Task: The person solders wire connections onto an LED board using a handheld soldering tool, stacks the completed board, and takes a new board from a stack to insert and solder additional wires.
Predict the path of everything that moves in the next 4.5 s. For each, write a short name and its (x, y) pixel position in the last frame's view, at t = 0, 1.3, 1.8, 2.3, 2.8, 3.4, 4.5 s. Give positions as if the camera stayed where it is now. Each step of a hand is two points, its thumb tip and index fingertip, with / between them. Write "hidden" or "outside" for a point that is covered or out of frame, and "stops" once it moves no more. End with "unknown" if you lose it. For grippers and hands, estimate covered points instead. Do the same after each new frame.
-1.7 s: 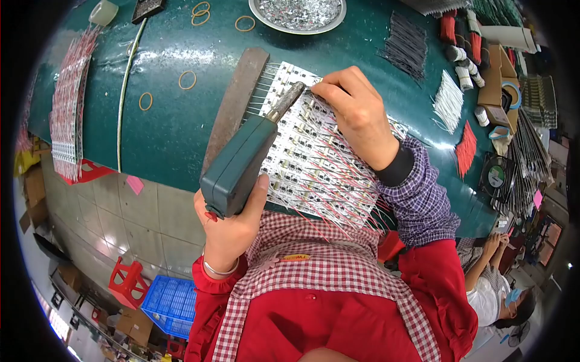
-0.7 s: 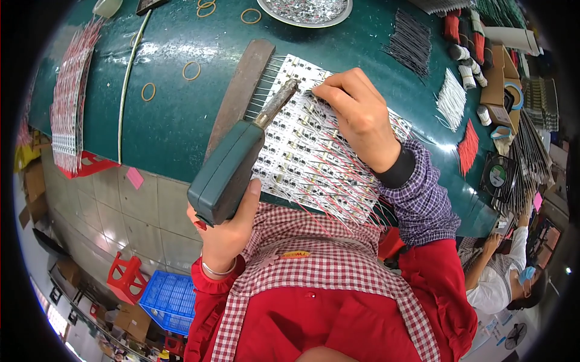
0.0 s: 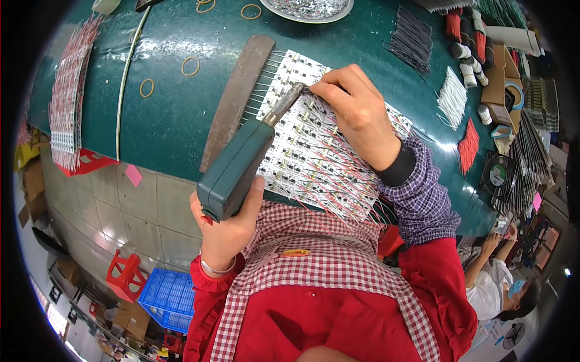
green soldering gun: (245, 154) (243, 161) (234, 166) (231, 172) (235, 176) (231, 181) (235, 188)
small bunch of black wires: (310, 89) (309, 96) (308, 97) (308, 102) (303, 108) (302, 109) (298, 121)
left hand: (260, 182)/(250, 174) (256, 188)/(246, 174) (254, 192)/(243, 184) (248, 198)/(238, 184) (248, 202)/(240, 187) (247, 204)/(237, 188) (250, 213)/(242, 203)
right hand: (332, 102)/(319, 89) (328, 108)/(318, 96) (326, 108)/(316, 97) (329, 114)/(315, 103) (324, 119)/(312, 109) (322, 120)/(312, 110) (322, 129)/(306, 121)

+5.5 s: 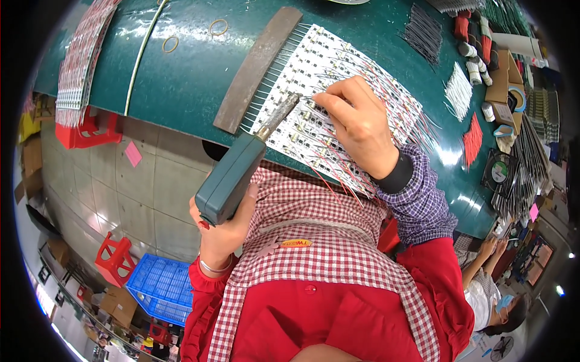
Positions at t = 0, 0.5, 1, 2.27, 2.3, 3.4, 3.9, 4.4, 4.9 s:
green soldering gun: (240, 164) (241, 165) (233, 170) (225, 168) (225, 168) (228, 176) (237, 182) (228, 184) (225, 182)
small bunch of black wires: (312, 99) (313, 99) (309, 105) (343, 70) (344, 66) (308, 110) (303, 114) stops
left hand: (253, 191)/(246, 180) (251, 189)/(243, 171) (250, 197)/(241, 186) (239, 192)/(227, 174) (240, 192)/(227, 173) (244, 201)/(234, 189) (250, 205)/(241, 193) (244, 207)/(234, 189) (240, 206)/(226, 183)
right hand: (334, 109)/(321, 100) (334, 108)/(321, 98) (330, 114)/(319, 107) (343, 84)/(344, 74) (347, 78)/(348, 67) (310, 114)/(314, 109) (310, 111)/(314, 110) (315, 110)/(316, 110) (307, 113)/(309, 108)

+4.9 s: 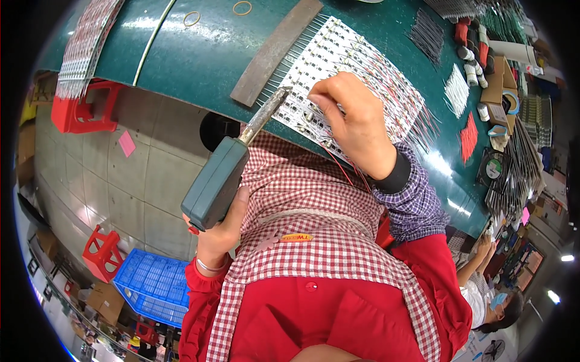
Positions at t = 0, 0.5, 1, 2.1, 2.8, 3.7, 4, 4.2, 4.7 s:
green soldering gun: (226, 167) (232, 169) (239, 172) (236, 172) (227, 165) (234, 6) (212, 64) (208, 80) (194, 100)
left hand: (240, 193)/(227, 168) (245, 195)/(236, 176) (250, 196)/(243, 186) (249, 196)/(241, 183) (237, 189)/(229, 171) (254, 47)/(238, 24) (234, 102)/(216, 72) (230, 117)/(213, 88) (219, 132)/(201, 104)
right hand: (315, 99)/(318, 94) (314, 109)/(314, 103) (313, 109)/(315, 105) (313, 105)/(317, 105) (315, 107)/(316, 105) (409, 48)/(411, 46) (400, 35)/(403, 33) (402, 33)/(405, 31) (446, 22)/(444, 23)

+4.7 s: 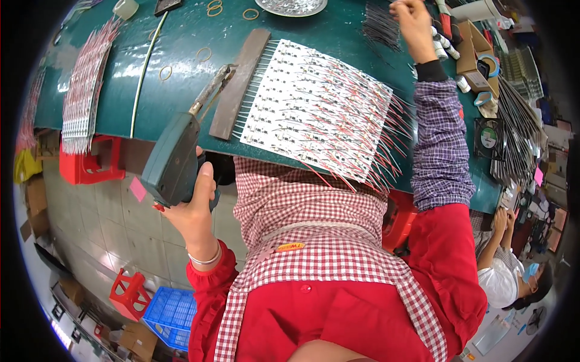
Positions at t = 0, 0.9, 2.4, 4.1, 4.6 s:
green soldering gun: (179, 142) (225, 204) (227, 207) (195, 137) (191, 145)
short black wire: (393, 8) (280, 136) (275, 139) hidden hidden
left hand: (205, 165)/(186, 145) (239, 227)/(227, 210) (239, 227)/(230, 215) (224, 158)/(205, 138) (218, 162)/(205, 147)
right hand: (396, 5)/(396, 7) (284, 135)/(288, 133) (281, 135)/(286, 132) unknown

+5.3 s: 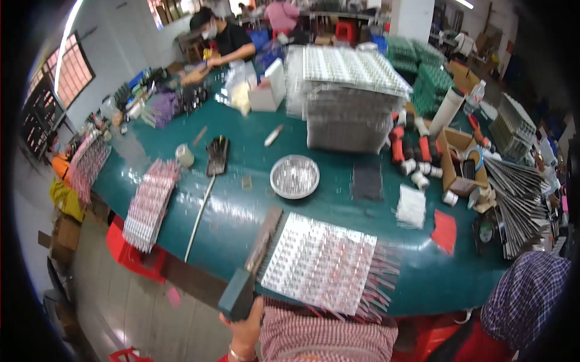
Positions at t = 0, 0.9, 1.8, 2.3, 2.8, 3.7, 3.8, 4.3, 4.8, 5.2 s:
green soldering gun: (243, 281) (242, 281) (231, 272) (227, 262) (230, 255) (235, 257) (232, 258) (232, 266) (254, 260) (269, 255)
small bunch of white wires: hidden hidden hidden (408, 194) (407, 198) (410, 196) (402, 193) (360, 209) (310, 224) (310, 226)
left hand: (259, 298)/(250, 290) (258, 299)/(244, 288) (249, 288)/(239, 273) (244, 281)/(230, 265) (247, 274)/(235, 259) (250, 277)/(238, 259) (249, 277)/(237, 259) (248, 284)/(237, 266) (262, 279)/(255, 264) (276, 274)/(270, 265)
right hand: (403, 284)/(388, 257) (395, 257)/(381, 234) unknown

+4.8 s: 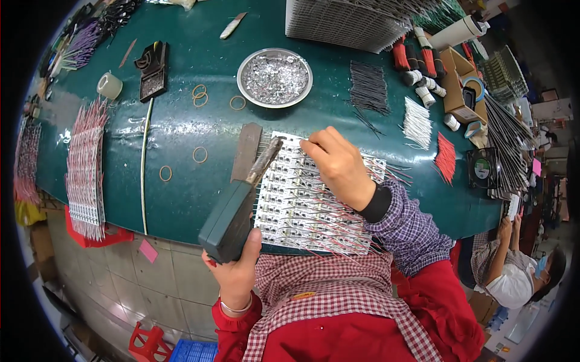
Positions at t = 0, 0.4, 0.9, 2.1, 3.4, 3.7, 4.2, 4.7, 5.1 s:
green soldering gun: (236, 206) (254, 195) (256, 193) (249, 207) (249, 208) (254, 204) (244, 205) (211, 178) (231, 217)
small bunch of white wires: (302, 142) (300, 143) (300, 144) (300, 152) (300, 153) (300, 153) (300, 153) (300, 152) (298, 161)
left hand: (253, 231)/(239, 212) (269, 219)/(258, 208) (268, 215)/(261, 211) (263, 228)/(254, 223) (265, 232)/(254, 226) (268, 227)/(257, 222) (254, 226)/(241, 217) (237, 202)/(219, 186) (246, 239)/(233, 225)
right hand: (319, 156)/(303, 144) (319, 157)/(305, 145) (315, 159)/(304, 144) (316, 167)/(303, 154) (317, 167)/(305, 155) (315, 165)/(304, 154) (315, 165)/(305, 154) (315, 166)/(303, 154) (315, 175)/(302, 162)

